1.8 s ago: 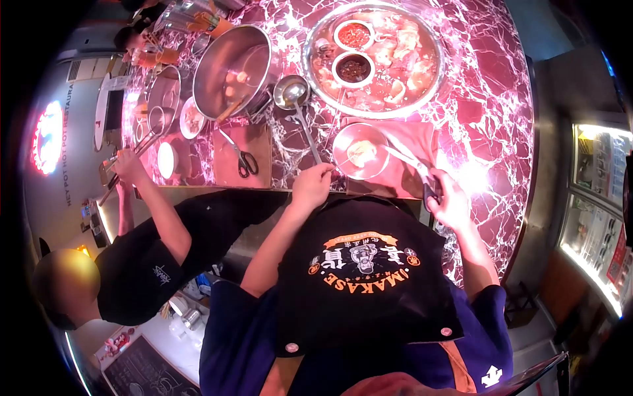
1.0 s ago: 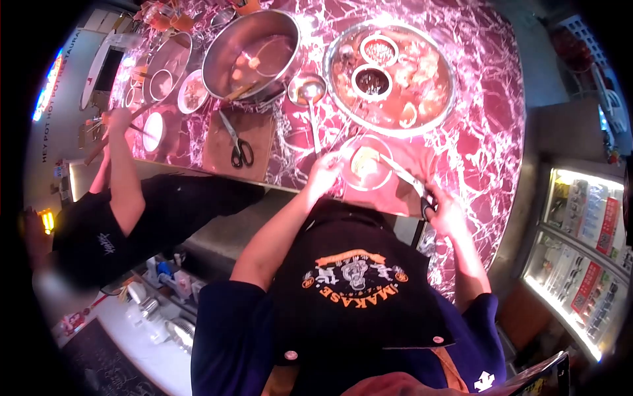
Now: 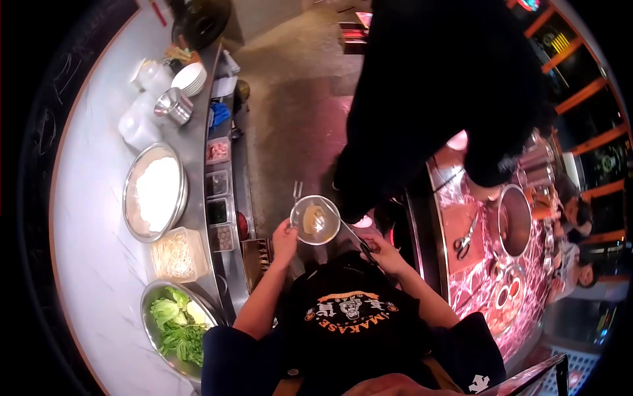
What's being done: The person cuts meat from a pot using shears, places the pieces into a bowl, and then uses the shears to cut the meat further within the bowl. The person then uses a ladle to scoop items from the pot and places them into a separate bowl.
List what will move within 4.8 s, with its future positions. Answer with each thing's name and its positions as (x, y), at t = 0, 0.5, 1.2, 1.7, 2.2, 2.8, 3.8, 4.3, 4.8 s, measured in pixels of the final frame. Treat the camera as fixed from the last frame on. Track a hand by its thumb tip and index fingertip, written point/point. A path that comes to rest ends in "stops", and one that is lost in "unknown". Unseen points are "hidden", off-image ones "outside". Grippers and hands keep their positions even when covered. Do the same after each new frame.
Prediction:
black-handled kitchen shears: (360, 243) (316, 117) (356, 75) (397, 75) (407, 58) (411, 54) (417, 63) stops
small steel bowl: (315, 220) (282, 126) (346, 58) (408, 62) (413, 65) stops
thin two-pronged metal fork: (297, 199) (264, 113) (348, 45) (375, 44) (400, 45) (412, 43) hidden hidden hidden
piece of cooked meat: (313, 219) (282, 120) (345, 48) (408, 52) (413, 51) (416, 49) (413, 59) stops
left hand: (298, 227)/(295, 217) (265, 134)/(262, 130) (333, 52)/(338, 52) (394, 55)/(397, 57) (393, 40)/(395, 43) (407, 37)/(407, 40) (403, 51)/(405, 56) stops
right hand: (362, 254)/(360, 237) (324, 135)/(323, 125) (344, 81)/(352, 82) (389, 74)/(397, 77) (400, 56)/(412, 63) (403, 55)/(414, 56) (412, 64)/(422, 65) (407, 60)/(417, 67) (408, 60)/(418, 66)

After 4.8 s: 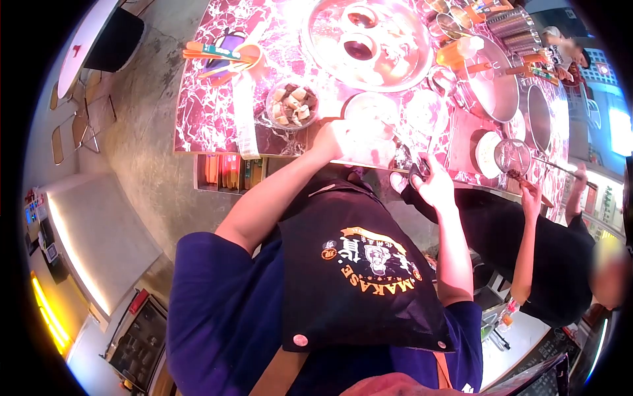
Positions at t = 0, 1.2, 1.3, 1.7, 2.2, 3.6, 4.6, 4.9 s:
black-handled kitchen shears: (408, 155) (449, 149) (449, 144) (455, 146) (460, 153) (420, 149) (464, 150) (457, 148)
piece of cooked meat: (368, 121) (432, 111) (431, 109) (431, 110) (429, 111) hidden (429, 115) (427, 114)
left hand: (353, 134)/(360, 126) (410, 119)/(408, 120) (407, 120)/(406, 120) (406, 118)/(406, 121) (410, 113)/(413, 112) (346, 129)/(347, 127) (407, 101)/(409, 104) (408, 105)/(409, 108)
right hand: (415, 176)/(422, 155) (453, 168)/(461, 154) (454, 167)/(460, 152) (459, 171)/(465, 153) (466, 180)/(471, 162) (436, 181)/(438, 156) (468, 175)/(473, 157) (465, 171)/(466, 154)

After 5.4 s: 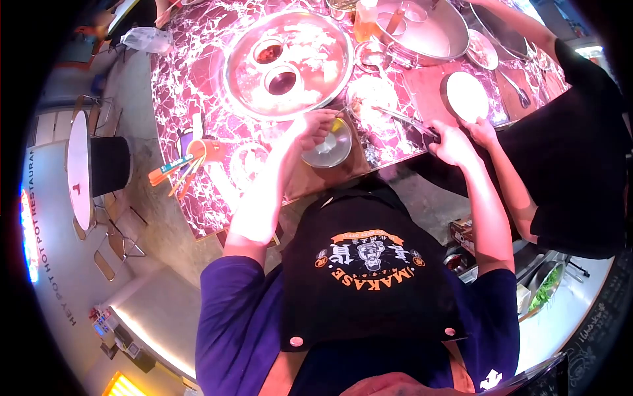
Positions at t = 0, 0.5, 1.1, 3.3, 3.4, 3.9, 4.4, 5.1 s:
black-handled kitchen shears: (410, 122) (410, 123) (402, 120) (400, 139) (396, 146) (374, 150) (366, 141) (368, 139)
thin two-pronged metal fork: (343, 112) (346, 113) (354, 118) hidden hidden (285, 177) (285, 169) (281, 167)
left hand: (334, 115)/(342, 114) (333, 120)/(342, 121) (340, 125)/(346, 127) (318, 146)/(326, 144) (304, 178)/(310, 176) (288, 190)/(287, 188) (285, 183)/(285, 180) (285, 184)/(286, 182)
right hand: (429, 147)/(426, 126) (428, 147)/(426, 124) (417, 141)/(416, 119) (405, 162)/(410, 140) (398, 177)/(401, 156) (375, 168)/(374, 150) (365, 152)/(367, 137) (367, 151)/(368, 142)

